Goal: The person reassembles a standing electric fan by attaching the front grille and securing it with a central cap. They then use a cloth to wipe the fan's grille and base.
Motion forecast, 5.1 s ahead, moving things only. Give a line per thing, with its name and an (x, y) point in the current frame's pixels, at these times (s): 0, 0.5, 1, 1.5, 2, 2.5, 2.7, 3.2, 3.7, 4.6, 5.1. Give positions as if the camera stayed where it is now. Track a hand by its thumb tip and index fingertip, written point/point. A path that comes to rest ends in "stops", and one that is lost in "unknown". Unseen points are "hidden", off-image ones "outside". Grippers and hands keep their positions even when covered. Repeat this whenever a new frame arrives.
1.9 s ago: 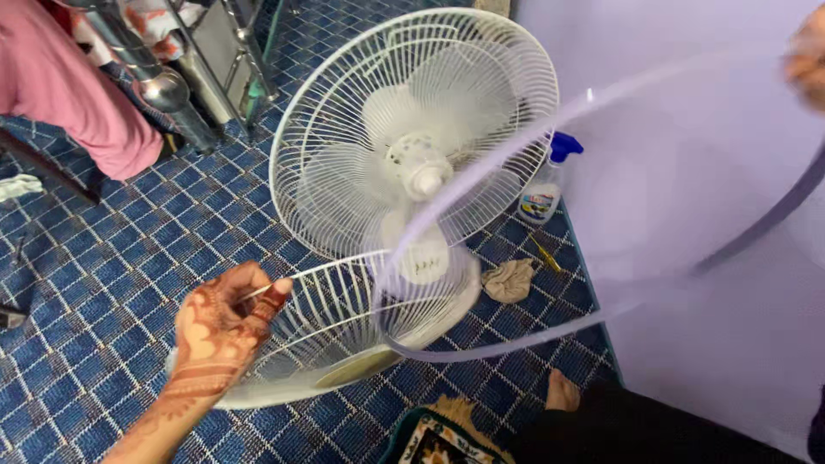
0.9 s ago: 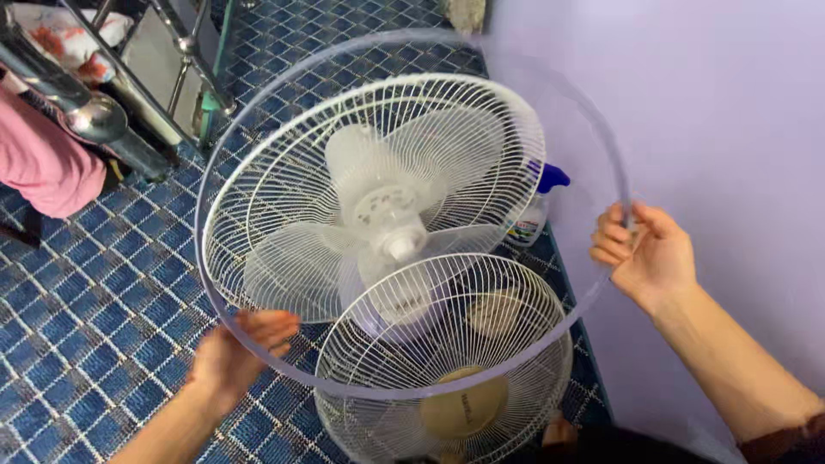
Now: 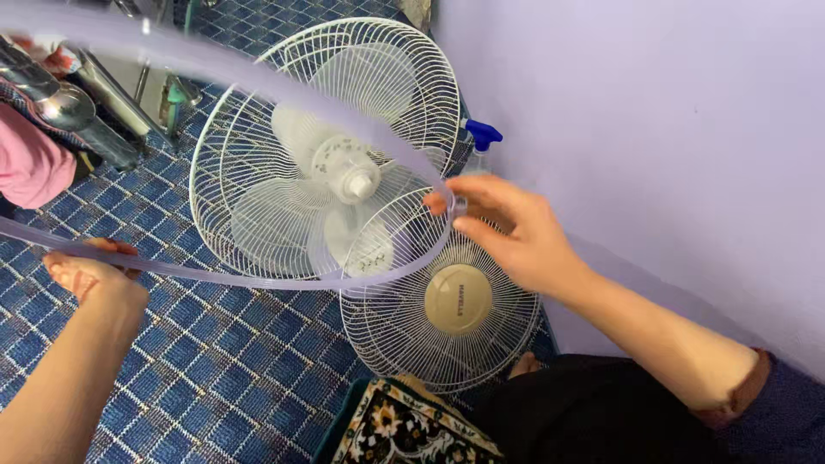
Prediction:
lavender plastic rim ring: (271, 284) (267, 270) (331, 245) (328, 243) (344, 316) (332, 305) (337, 315) (288, 261) (331, 285) (337, 255) (327, 252)
white front grille with gold cap: (451, 291) (451, 291) (451, 291) (451, 291) (451, 291) (475, 314) (480, 320) (482, 315) (481, 307) (475, 291) (469, 294)
left hand: (41, 242)/(83, 244) outside/(22, 214) (214, 209)/(202, 201) (210, 227)/(196, 223) (193, 223)/(182, 226) (83, 168)/(79, 173) (55, 130)/(64, 145) outside (184, 211)/(175, 203) (187, 205)/(142, 163) (191, 203)/(179, 194)
right hand: (460, 221)/(441, 183) (492, 140)/(488, 98) (491, 100)/(481, 80) (479, 108)/(479, 93) (458, 166)/(456, 173) (497, 141)/(492, 148) (489, 146)/(487, 163) (475, 184)/(472, 201) (470, 194)/(467, 196) (464, 147)/(467, 148) (470, 127)/(473, 140)

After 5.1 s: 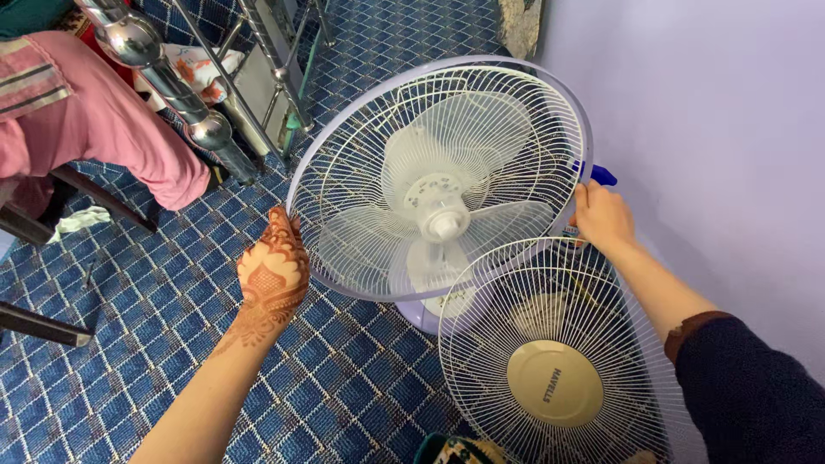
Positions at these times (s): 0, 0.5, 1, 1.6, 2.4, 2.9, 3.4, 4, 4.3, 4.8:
left hand: (297, 235)/(288, 225) (295, 231)/(286, 228) (295, 230)/(284, 233) (299, 245)/(289, 231) (313, 250)/(306, 254) (333, 289)/(324, 288) (333, 279)/(328, 280) (321, 264)/(306, 268) (317, 257)/(305, 265) (320, 258)/(312, 259)
right hand: (578, 183)/(577, 196) (578, 182)/(572, 187) (578, 182)/(573, 188) (577, 182)/(574, 187) (569, 196)/(571, 207) (565, 212)/(569, 218) (562, 211)/(565, 216) (562, 210)/(573, 196) (566, 206)/(568, 199) (567, 205)/(566, 201)

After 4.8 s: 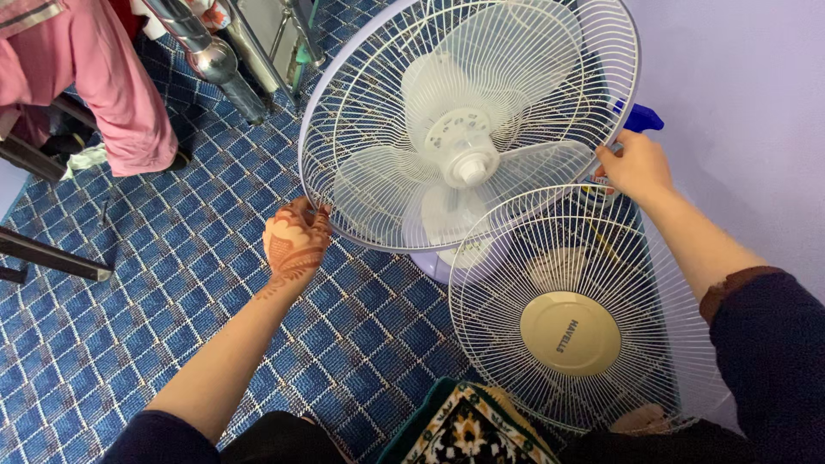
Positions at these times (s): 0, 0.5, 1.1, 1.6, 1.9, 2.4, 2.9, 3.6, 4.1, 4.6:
left hand: (329, 207)/(321, 208) (327, 207)/(327, 211) (325, 210)/(321, 213) (325, 207)/(316, 221) (347, 221)/(318, 243) (336, 221)/(326, 233) (331, 213)/(321, 229) (353, 232)/(341, 223) (341, 225)/(335, 231) (341, 223)/(335, 228)
right hand: (599, 151)/(597, 147) (599, 149)/(596, 145) (600, 150)/(597, 144) (600, 151)/(599, 150) (593, 162)/(597, 158) (581, 164)/(593, 155) (591, 161)/(593, 157) stops

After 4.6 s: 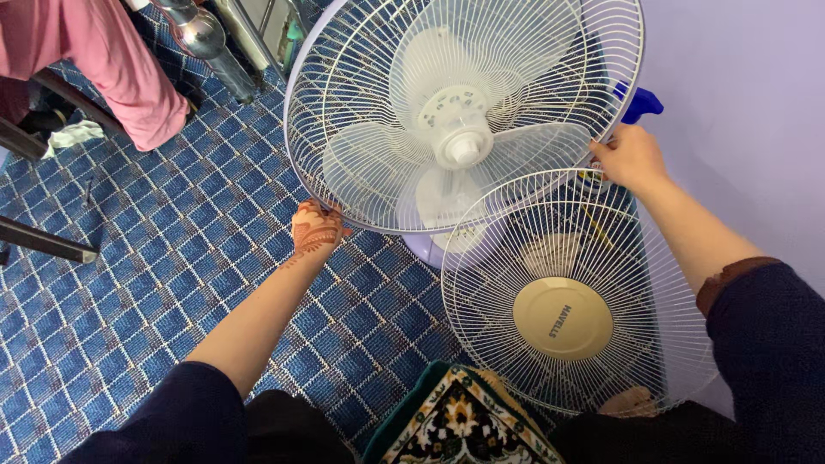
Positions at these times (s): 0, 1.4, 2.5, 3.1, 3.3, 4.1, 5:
lavender plastic rim ring: (415, 231) (404, 239) outside stops
white front grille with gold cap: (569, 303) (574, 308) (510, 242) (468, 223) (496, 204) (486, 133) (473, 133)
left hand: (338, 205)/(332, 210) (359, 232)/(331, 227) (400, 241)/(396, 259) (332, 260)/(340, 258) (340, 255)/(347, 243) (340, 219)/(316, 208) (333, 222)/(317, 208)
right hand: (593, 147)/(595, 144) (586, 163)/(602, 182) (658, 213)/(634, 222) (590, 235)/(560, 232) (645, 204)/(607, 180) (662, 107)/(619, 108) (640, 95)/(606, 105)

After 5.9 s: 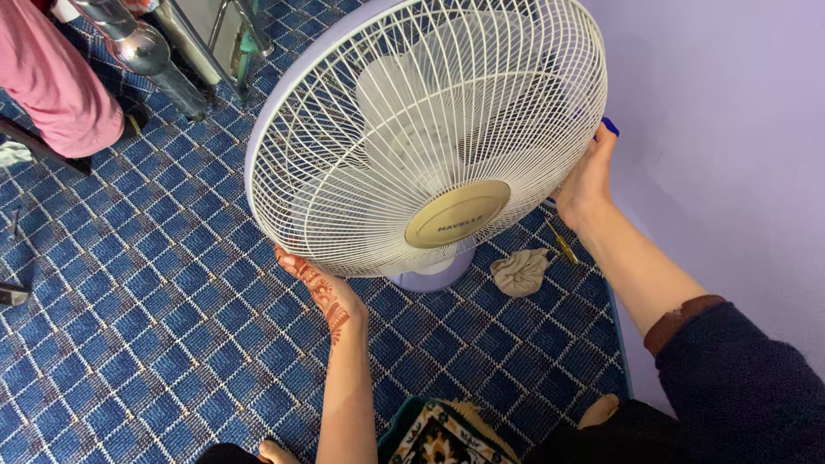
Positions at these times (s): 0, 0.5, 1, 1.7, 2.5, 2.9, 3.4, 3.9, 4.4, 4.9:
lavender plastic rim ring: (316, 52) (316, 52) (316, 52) (316, 52) (316, 52) (316, 52) (316, 52) (316, 52) (396, 2) (386, 4)
white front grille with gold cap: (432, 152) (432, 146) (432, 149) (434, 152) (434, 154) (436, 150) (438, 149) (433, 153) (419, 155) (389, 164)
left hand: (281, 262)/(279, 236) (285, 254)/(276, 242) (287, 257)/(276, 246) (287, 245)/(267, 233) (309, 160)/(237, 130) (319, 151)/(240, 126) (320, 153)/(238, 125) (285, 258)/(225, 256) (372, 268)/(373, 264) (471, 278)/(448, 244)
right hand: (603, 122)/(556, 117) (606, 118)/(562, 117) (587, 125)/(560, 124) (609, 122)/(577, 114) (600, 137)/(580, 130) (599, 125)/(562, 121) (609, 123)/(568, 118) (604, 135)/(562, 133) (583, 160)/(553, 140) (559, 180)/(549, 149)

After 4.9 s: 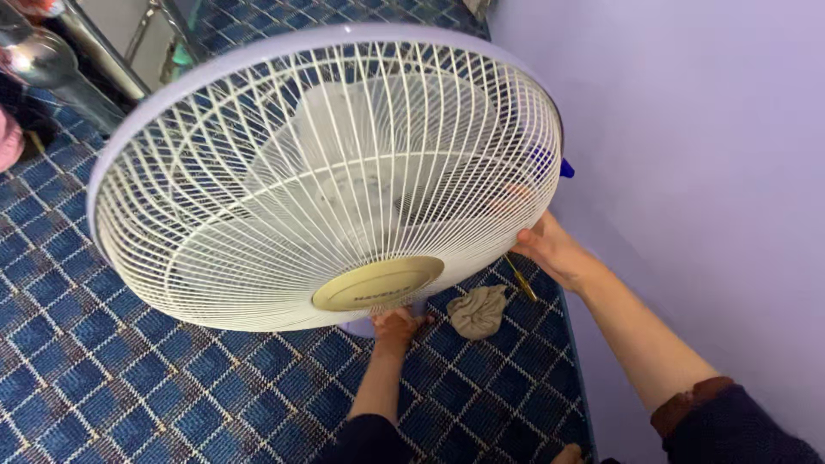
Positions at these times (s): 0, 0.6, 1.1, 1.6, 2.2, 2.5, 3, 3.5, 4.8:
lavender plastic rim ring: (322, 35) (327, 36) (383, 146) (259, 240) (334, 233) (331, 241) (327, 245) (351, 216) (351, 210)
white front grille with gold cap: (342, 200) (318, 194) (260, 191) (232, 206) (252, 192) (243, 198) (244, 199) (254, 192) (252, 189)
white and lavender electric fan: (355, 191) (340, 196) (313, 193) (288, 205) (295, 209) (292, 212) (295, 208) stops
yellow screwdriver: (522, 281) (522, 281) (522, 281) (522, 281) (522, 281) (522, 281) (522, 281) hidden (415, 354)
left hand: (433, 318)/(409, 280) (400, 335)/(388, 297) (332, 329)/(332, 297) (301, 343)/(293, 330) (350, 337)/(365, 324) (353, 338)/(366, 326) (358, 343)/(373, 333) (364, 346)/(375, 339) (364, 333)/(375, 327)
right hand: (523, 231)/(512, 190) (490, 283)/(511, 242) (357, 364)/(424, 306) (308, 373)/(387, 324) (331, 374)/(389, 315) (315, 377)/(381, 304) (317, 369)/(382, 309) (409, 349)/(422, 288) (448, 376)/(454, 352)

